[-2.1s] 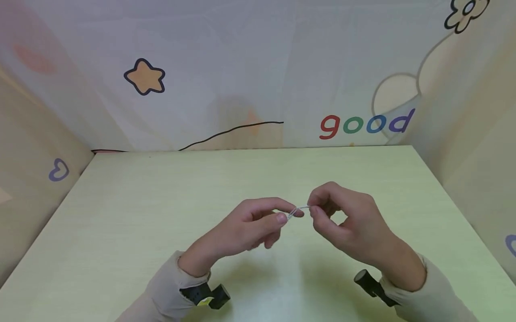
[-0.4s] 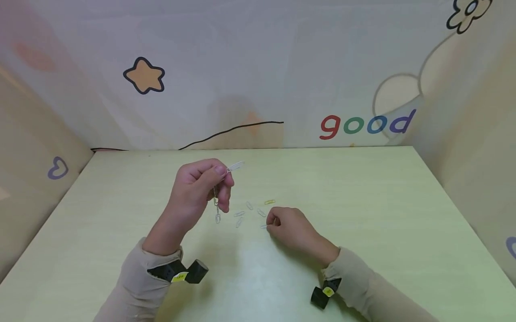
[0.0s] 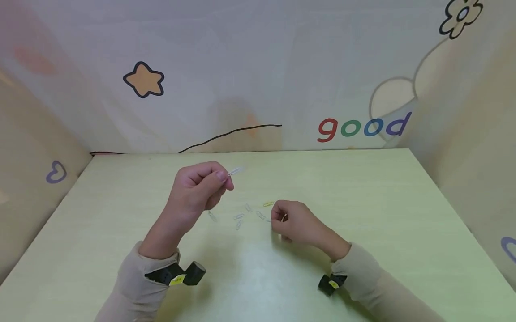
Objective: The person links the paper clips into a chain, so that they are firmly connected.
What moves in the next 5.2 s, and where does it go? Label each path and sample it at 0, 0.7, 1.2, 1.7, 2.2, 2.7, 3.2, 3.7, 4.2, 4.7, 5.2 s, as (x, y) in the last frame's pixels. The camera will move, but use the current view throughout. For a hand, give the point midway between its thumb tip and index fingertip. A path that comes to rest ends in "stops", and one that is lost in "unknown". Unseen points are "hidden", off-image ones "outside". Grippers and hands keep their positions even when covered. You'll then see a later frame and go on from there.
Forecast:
paper clip chain: (210, 212) (221, 191) (222, 193) (217, 215) (223, 215) (248, 214) (212, 217) (204, 215) (206, 217) (210, 217) (211, 217)
white paper clip: (269, 221) (265, 180) (262, 182) (253, 184) (263, 178) (259, 189) (244, 181) (232, 174) (233, 176) (237, 178) (240, 181)
left hand: (233, 182) (246, 192) (247, 195) (246, 189) (248, 192) (254, 196) (240, 188) (230, 180) (229, 182) (232, 181) (236, 184)
right hand: (276, 220) (271, 179) (263, 180) (257, 182) (270, 172) (266, 181) (265, 176) (258, 203) (262, 211) (260, 215) (262, 216)

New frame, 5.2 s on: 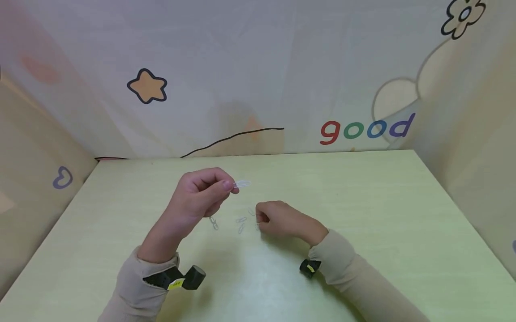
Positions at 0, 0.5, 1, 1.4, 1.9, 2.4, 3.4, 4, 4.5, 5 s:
paper clip chain: (213, 221) (214, 220) (220, 221) (222, 222) (240, 211) (241, 212) (208, 220) (200, 220) (203, 221) (207, 222)
white paper clip: (242, 184) (246, 183) (251, 185) (253, 186) hidden hidden hidden hidden hidden hidden
white paper clip: (259, 224) (260, 194) (256, 188) (260, 186) (263, 181) (258, 188) (241, 178) (240, 178) (244, 180) (247, 182)
left hand: (238, 188) (242, 187) (248, 188) (250, 192) (259, 196) (255, 197) (237, 183) (236, 182) (238, 185) (240, 187)
right hand: (265, 219) (262, 192) (266, 182) (271, 179) (274, 176) (266, 184) (273, 197) (276, 205) (279, 213) (281, 213)

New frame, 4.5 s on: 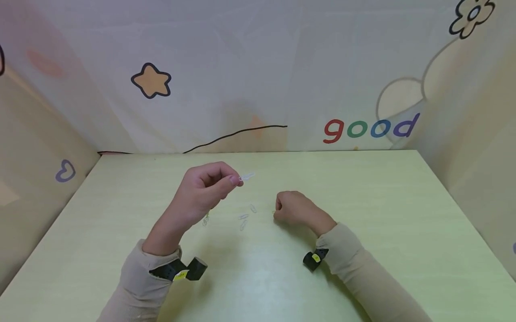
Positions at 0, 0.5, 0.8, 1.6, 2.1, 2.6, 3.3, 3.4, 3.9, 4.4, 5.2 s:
paper clip chain: (206, 217) (210, 218) (209, 217) (216, 218) (218, 218) (219, 219) (213, 221) (215, 221) (217, 221) (220, 221) (214, 218)
white paper clip: (248, 177) (250, 179) (243, 175) (249, 178) (251, 179) (252, 180) (254, 184) (254, 183) (256, 183) (256, 184) (251, 178)
yellow paper clip: (275, 212) (277, 209) (278, 207) hidden hidden hidden (268, 190) (267, 188) (267, 179) (260, 182) (262, 181)
left hand: (242, 182) (244, 184) (238, 181) (242, 182) (245, 183) (247, 184) (249, 187) (249, 186) (251, 187) (252, 187) (246, 180)
right hand: (280, 211) (283, 211) (284, 202) (281, 205) (283, 207) (286, 209) (276, 189) (275, 185) (272, 175) stops

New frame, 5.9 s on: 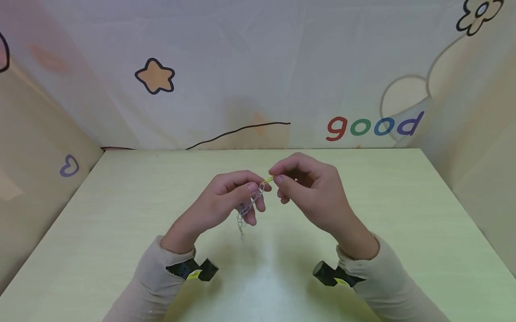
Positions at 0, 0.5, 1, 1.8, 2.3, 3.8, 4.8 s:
paper clip chain: (244, 210) (235, 217) (212, 212) (207, 212) (209, 211) (208, 218) (242, 207)
yellow paper clip: (269, 180) (264, 183) (244, 167) (240, 162) (243, 164) (253, 177) (254, 189)
white paper clip: (255, 205) (255, 205) (255, 205) (255, 205) (257, 201) (261, 175) (259, 177)
left hand: (265, 189) (258, 189) (239, 175) (234, 172) (238, 173) (250, 183) (261, 182)
right hand: (276, 177) (273, 180) (272, 175) (258, 197) (260, 202) (268, 176) (273, 177)

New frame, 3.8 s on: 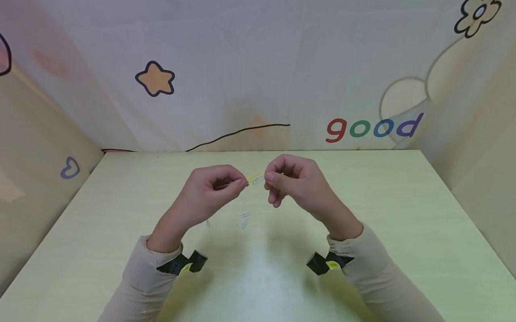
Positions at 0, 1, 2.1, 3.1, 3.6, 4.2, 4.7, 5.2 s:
paper clip chain: (208, 220) (241, 209) (205, 218) (207, 214) (209, 213) (210, 212) (207, 216) (214, 219)
yellow paper clip: (252, 179) (253, 191) hidden hidden hidden hidden hidden hidden
white paper clip: (260, 179) (259, 182) (244, 172) (233, 166) (238, 170) (242, 169) (243, 173) (246, 175)
white paper clip: (245, 215) (245, 215) (245, 215) (245, 215) (253, 210) (252, 208) (251, 209) (257, 207)
left hand: (249, 185) (260, 185) (242, 181) (233, 176) (237, 179) (240, 179) (241, 182) (244, 184)
right hand: (268, 178) (272, 179) (265, 179) (252, 202) (259, 199) (257, 199) (255, 201) (260, 204)

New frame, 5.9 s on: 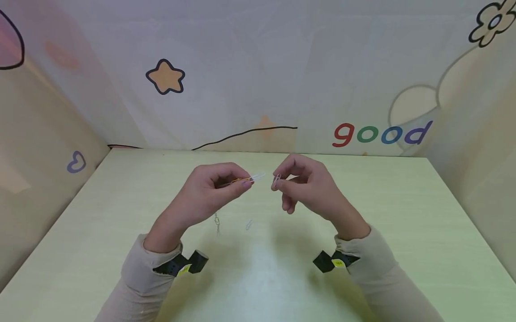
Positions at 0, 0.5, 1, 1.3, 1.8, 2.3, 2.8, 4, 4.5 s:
paper clip chain: (217, 218) (225, 223) (223, 223) (217, 223) (231, 222) (241, 229) (224, 223) (201, 218) (204, 220)
yellow paper clip: (238, 181) (247, 186) (248, 185) (245, 182) hidden hidden hidden hidden hidden
white paper clip: (257, 176) (262, 183) (263, 184) (260, 181) (266, 184) hidden hidden hidden hidden
white paper clip: (277, 181) (280, 179) (271, 183) (271, 182) (278, 180) (271, 188) (265, 189) (246, 172) (246, 171)
left hand: (254, 184) (259, 191) (259, 191) (257, 187) (261, 192) (263, 195) (259, 193) (241, 179) (241, 178)
right hand: (278, 182) (280, 181) (275, 184) (278, 183) (284, 177) (279, 183) (276, 185) (255, 216) (254, 218)

